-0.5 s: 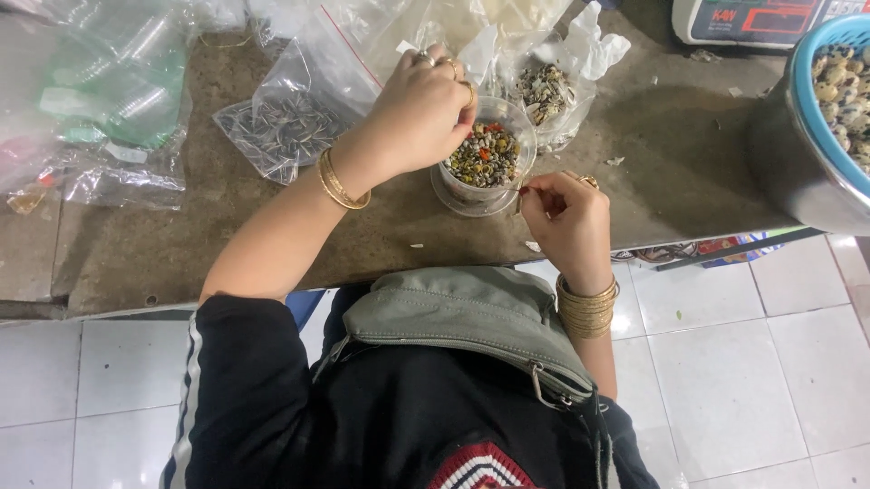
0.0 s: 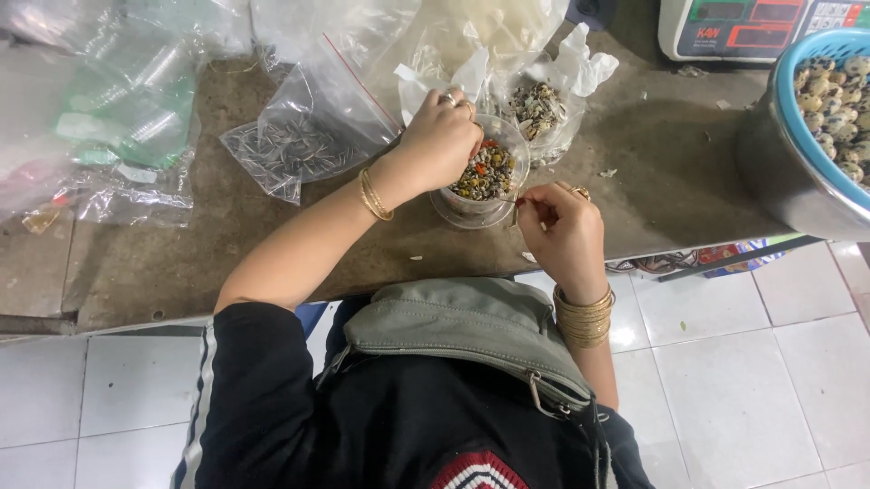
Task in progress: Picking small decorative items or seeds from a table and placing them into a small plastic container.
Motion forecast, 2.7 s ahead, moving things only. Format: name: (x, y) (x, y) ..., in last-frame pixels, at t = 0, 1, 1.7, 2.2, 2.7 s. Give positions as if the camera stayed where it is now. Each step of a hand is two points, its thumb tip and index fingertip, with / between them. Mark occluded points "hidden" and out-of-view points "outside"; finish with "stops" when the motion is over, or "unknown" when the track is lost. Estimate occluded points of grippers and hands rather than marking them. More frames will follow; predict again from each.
thin metal pick: (511, 201) (510, 199) (512, 196) (522, 186) (530, 171)
left hand: (461, 147)/(469, 155) (461, 157)/(467, 158) (465, 157)/(472, 154) (495, 158)/(499, 165) (512, 170)/(521, 167)
right hand: (530, 207)/(524, 207) (524, 205)/(523, 204) (528, 204)/(527, 203) (542, 195)/(539, 193) (548, 180)/(542, 179)

